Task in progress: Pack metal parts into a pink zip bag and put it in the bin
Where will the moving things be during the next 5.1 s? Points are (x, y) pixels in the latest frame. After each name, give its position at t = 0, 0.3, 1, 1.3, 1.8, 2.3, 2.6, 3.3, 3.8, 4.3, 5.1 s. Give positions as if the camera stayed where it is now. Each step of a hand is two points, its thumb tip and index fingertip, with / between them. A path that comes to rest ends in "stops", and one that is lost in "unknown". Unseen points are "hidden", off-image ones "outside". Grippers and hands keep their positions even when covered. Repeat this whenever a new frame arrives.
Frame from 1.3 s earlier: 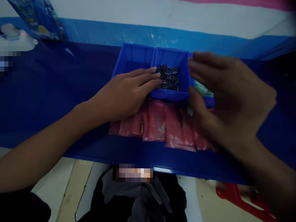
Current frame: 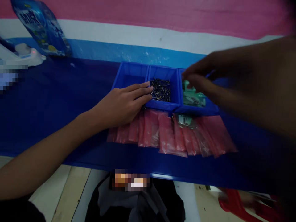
small clear bag of metal parts: (186, 121) (186, 121) (186, 121) (186, 121) (186, 121) (182, 114) (178, 107) (161, 117) (168, 126) (151, 136) (151, 131)
left hand: (141, 103)/(152, 98) (140, 103)/(152, 97) (140, 104)/(152, 97) (140, 104)/(152, 97) (142, 103)/(152, 97) (142, 104)/(152, 98) (145, 105)/(159, 94) (146, 110)/(150, 108) (151, 114)/(171, 107) (149, 112)/(150, 110) (146, 112)/(145, 111)
right hand: (188, 79)/(180, 78) (194, 124)/(182, 127) (176, 120)/(169, 122) (170, 121)/(162, 122) (180, 98)/(171, 96) (191, 123)/(174, 121) (189, 96)/(180, 101) (165, 129)/(158, 112) (167, 118)/(169, 105) (159, 128)/(156, 106) (154, 138)/(150, 106)

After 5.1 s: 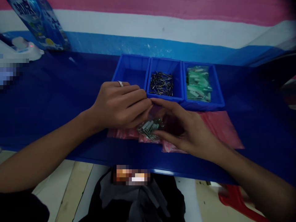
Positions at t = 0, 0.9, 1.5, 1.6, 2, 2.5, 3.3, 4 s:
left hand: (147, 107)/(146, 106) (150, 110)/(140, 113) (150, 112)/(140, 114) (149, 112)/(140, 114) (149, 114)/(141, 115) (150, 114)/(139, 116) (151, 114)/(140, 115) (150, 104)/(154, 100)
right hand: (155, 134)/(152, 101) (158, 126)/(151, 106) (159, 127)/(151, 107) (159, 126)/(151, 107) (159, 127)/(150, 109) (158, 128)/(149, 110) (158, 126)/(150, 110) (168, 118)/(156, 113)

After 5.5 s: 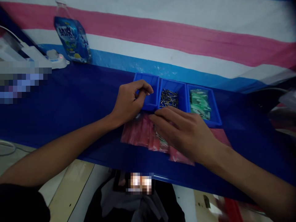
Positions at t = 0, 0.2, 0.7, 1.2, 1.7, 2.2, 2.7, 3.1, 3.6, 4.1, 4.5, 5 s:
small clear bag of metal parts: (160, 139) (160, 139) (160, 139) (160, 139) (160, 139) (161, 134) (168, 129) (168, 123) (173, 114) (167, 124) (180, 119) (199, 110)
left hand: (144, 91)/(154, 94) (150, 96)/(158, 96) (158, 111)/(163, 106) (157, 111)/(163, 106) (157, 112)/(163, 106) (157, 111)/(163, 106) (161, 112)/(167, 107) (172, 125)/(185, 110) (167, 107)/(172, 106) (159, 94)/(164, 92) (157, 99)/(161, 102) (152, 100)/(159, 101)
right hand: (159, 122)/(153, 121) (171, 130)/(165, 125) (182, 123)/(178, 115) (171, 133)/(161, 126) (174, 129)/(171, 126) (171, 134)/(163, 127) (178, 124)/(174, 116) (178, 126)/(178, 115) (185, 120)/(184, 119) (179, 123)/(176, 121) (153, 133)/(151, 133) (188, 95)/(176, 87)

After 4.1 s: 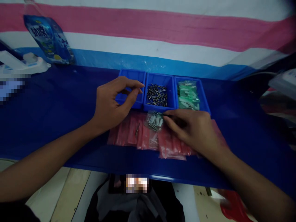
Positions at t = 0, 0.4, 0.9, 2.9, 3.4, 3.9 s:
small clear bag of metal parts: (155, 121) (168, 114) (186, 103) stops
pink zip bag with metal parts: (218, 134) (218, 134) (218, 134) (218, 134) (195, 140) hidden
left hand: (140, 89)/(145, 88) (140, 95)/(146, 98) (136, 97)/(144, 97) (142, 105)/(149, 100) (142, 106)/(149, 103) (154, 120)/(159, 112)
right hand: (166, 118)/(164, 117) (140, 131)/(140, 132) (169, 88)/(157, 80) unknown

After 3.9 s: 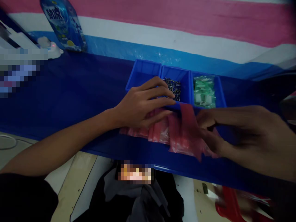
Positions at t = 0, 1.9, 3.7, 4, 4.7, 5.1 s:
pink zip bag with metal parts: hidden (178, 88) (164, 115) (164, 114) (166, 115) (164, 119)
left hand: (170, 113)/(175, 105) (180, 94)/(195, 49) (170, 111)/(190, 88) (166, 108)/(192, 90) (165, 111)/(194, 94) (164, 119)/(188, 104)
right hand: (196, 134)/(200, 137) (191, 110)/(202, 99) (174, 124)/(182, 98) (176, 118)/(182, 102) (180, 115)/(184, 103) (173, 121)/(181, 112)

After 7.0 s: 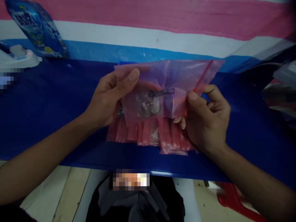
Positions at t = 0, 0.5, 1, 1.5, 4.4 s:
pink zip bag with metal parts: (164, 91) (168, 89) (161, 83) (158, 85) (166, 99)
left hand: (138, 68)/(152, 70) (156, 110)/(158, 92) (153, 95)/(146, 93) (148, 100)/(148, 91) unknown
right hand: (189, 94)/(195, 96) (191, 93)/(193, 96) (184, 99)/(189, 100) (180, 102)/(188, 103) (181, 108)/(185, 111)

